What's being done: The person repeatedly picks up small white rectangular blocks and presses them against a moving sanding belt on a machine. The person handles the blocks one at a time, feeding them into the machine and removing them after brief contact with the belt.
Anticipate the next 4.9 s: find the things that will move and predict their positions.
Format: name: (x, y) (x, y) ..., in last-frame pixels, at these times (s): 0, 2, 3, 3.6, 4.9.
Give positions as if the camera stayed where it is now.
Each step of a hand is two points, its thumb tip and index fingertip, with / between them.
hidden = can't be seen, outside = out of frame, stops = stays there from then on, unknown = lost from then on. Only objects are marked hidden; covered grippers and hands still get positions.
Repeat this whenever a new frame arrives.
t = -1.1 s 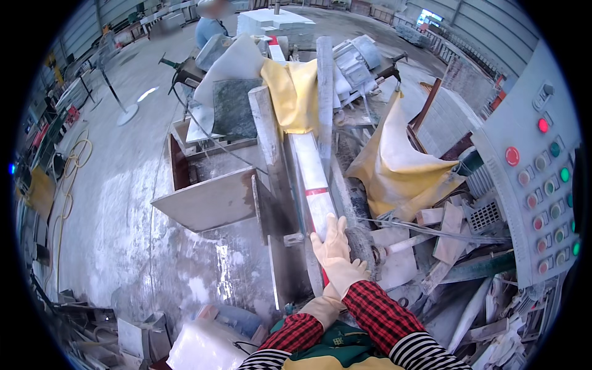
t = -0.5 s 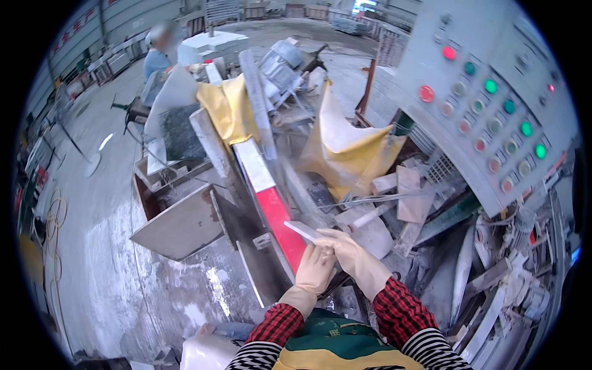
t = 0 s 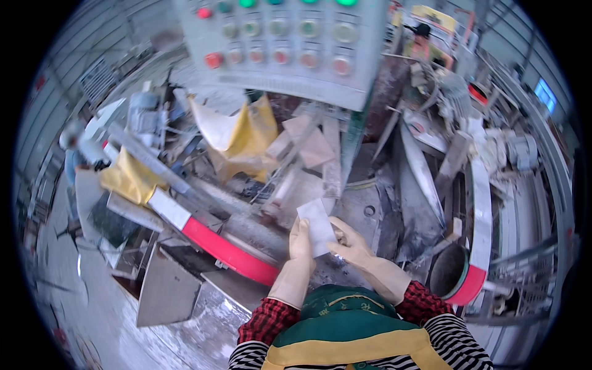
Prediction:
small white rectangular tile: (317, 227) (409, 230) (420, 248) (430, 253) (476, 264)
left hand: (306, 219)/(310, 212) (397, 242)/(390, 219) (407, 249)/(407, 245) (405, 247)/(403, 242) (259, 248)/(252, 234)
right hand: (329, 246)/(327, 221) (410, 250)/(405, 232) (423, 234)/(425, 223) (424, 266)/(429, 249) (475, 270)/(478, 272)

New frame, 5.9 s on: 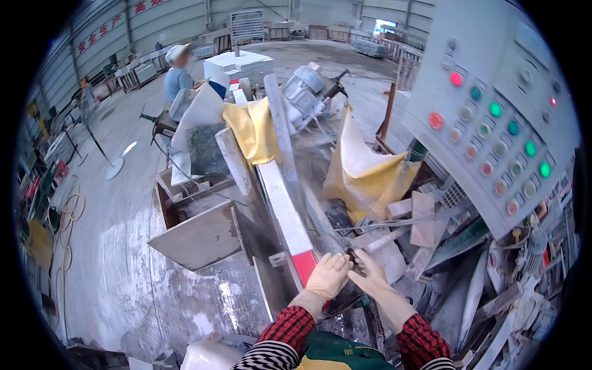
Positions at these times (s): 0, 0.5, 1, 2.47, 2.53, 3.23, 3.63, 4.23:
small white rectangular tile: (298, 240) (294, 238) (329, 243) outside outside outside hidden hidden
left hand: (347, 275)/(351, 264) (325, 264)/(337, 258) (349, 287)/(351, 275) (304, 255)/(301, 239) (304, 256)/(301, 240) (329, 276)/(324, 268) (320, 260)/(315, 250) (322, 259)/(313, 246)
right hand: (350, 274)/(359, 253) (292, 257)/(309, 230) (330, 265)/(342, 242) outside outside outside (453, 361)/(460, 361) (422, 334)/(432, 328)

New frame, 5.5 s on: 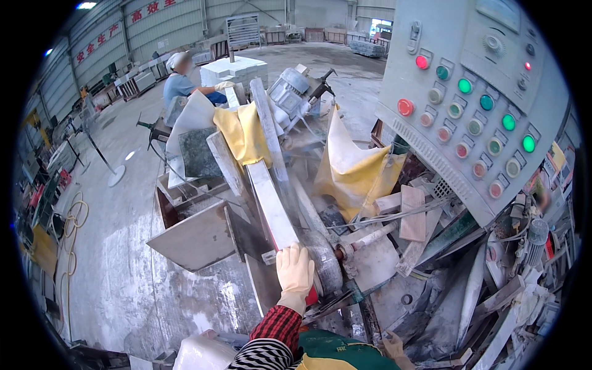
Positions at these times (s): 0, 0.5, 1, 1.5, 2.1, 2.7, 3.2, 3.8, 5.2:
small white rectangular tile: (286, 237) (286, 237) (286, 237) (279, 232) (392, 296) (419, 350) (422, 350) (428, 365) outside
left hand: (312, 262)/(306, 251) (312, 264)/(308, 257) (316, 272)/(310, 259) (320, 279)/(317, 261) (321, 286)/(319, 272) (406, 337)/(405, 337) (406, 334)/(407, 333) (417, 345)/(421, 330) (316, 280)/(322, 263)
right hand: (382, 339)/(387, 330) (381, 329)/(381, 320) (311, 261)/(319, 240) (289, 256)/(297, 227) (401, 302)/(396, 297) (408, 351)/(405, 348) (403, 361)/(407, 350) outside/(418, 360) outside

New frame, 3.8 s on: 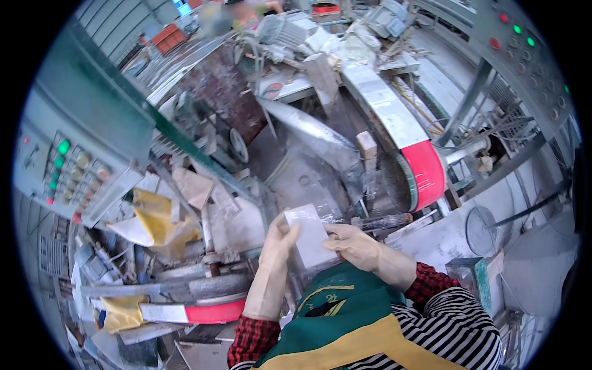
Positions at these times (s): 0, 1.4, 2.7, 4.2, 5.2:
small white rectangular tile: (310, 236) (420, 148) hidden hidden hidden
small white rectangular tile: (176, 314) (176, 314) (193, 310) (295, 233) (318, 244)
left hand: (298, 228)/(290, 214) (225, 299)/(207, 293) (215, 288)/(207, 282) (282, 234)/(285, 224) (295, 218)/(280, 206)
right hand: (327, 242)/(316, 231) (427, 157)/(424, 152) (203, 319)/(184, 303) (294, 216)/(288, 195) (335, 249)/(319, 239)

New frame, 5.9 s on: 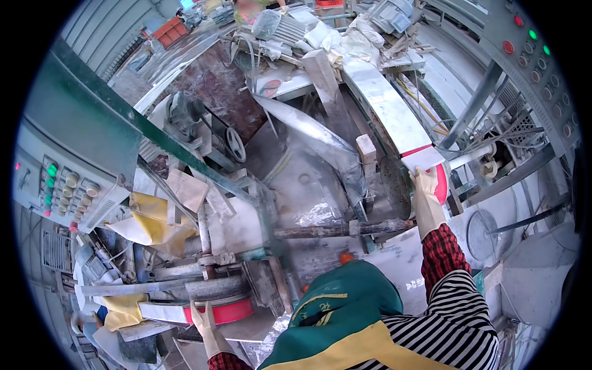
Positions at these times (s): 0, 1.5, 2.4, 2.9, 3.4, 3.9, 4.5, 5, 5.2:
small white rectangular tile: (175, 314) (175, 314) (177, 318) (247, 238) (417, 175) (422, 166) (423, 162) stops
left hand: (211, 303)/(194, 300) (210, 294)/(194, 290) (212, 290)/(205, 285) (217, 295)/(203, 291) (222, 292)/(208, 286) (224, 296)/(212, 289) (223, 298)/(213, 291) (227, 303)/(212, 297) (230, 303)/(215, 298)
right hand: (416, 167)/(426, 161) (218, 276)/(202, 259) (196, 310)/(177, 297) (265, 222)/(261, 223) (419, 186)/(426, 178) (415, 174)/(430, 173) (427, 172)/(434, 170) (360, 193)/(361, 181) (319, 224)/(314, 215)

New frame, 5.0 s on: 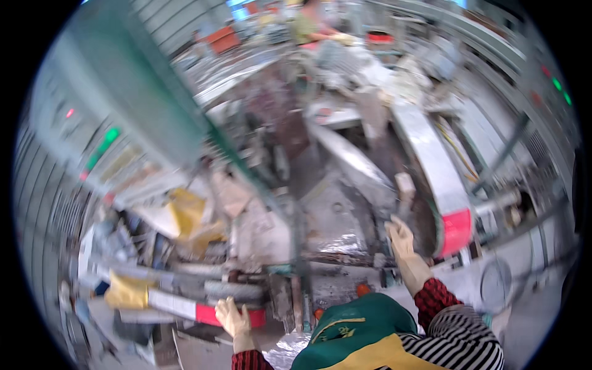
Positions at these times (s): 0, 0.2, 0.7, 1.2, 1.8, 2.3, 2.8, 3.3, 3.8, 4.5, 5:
small white rectangular tile: (185, 309) (185, 309) (185, 309) (185, 309) (186, 312) (214, 287) (273, 266) (287, 275) (284, 270) (351, 223) (451, 206)
left hand: (243, 309)/(230, 300) (248, 309)/(234, 301) (235, 303)/(223, 296) (229, 291)/(219, 282) (231, 290)/(224, 281) (231, 294)/(220, 287) (273, 261)/(273, 263) (278, 270)/(286, 266) (275, 265)/(281, 261) (300, 270)/(299, 256) (222, 307)/(211, 294)
right hand: (392, 226)/(395, 216) (350, 250)/(347, 241) (297, 262)/(291, 253) (216, 296)/(203, 282) (211, 318)/(194, 301) (238, 296)/(224, 275) (286, 282)/(281, 252) (289, 251)/(288, 234) (295, 272)/(291, 261) (353, 235)/(354, 221) (442, 212)/(458, 206)

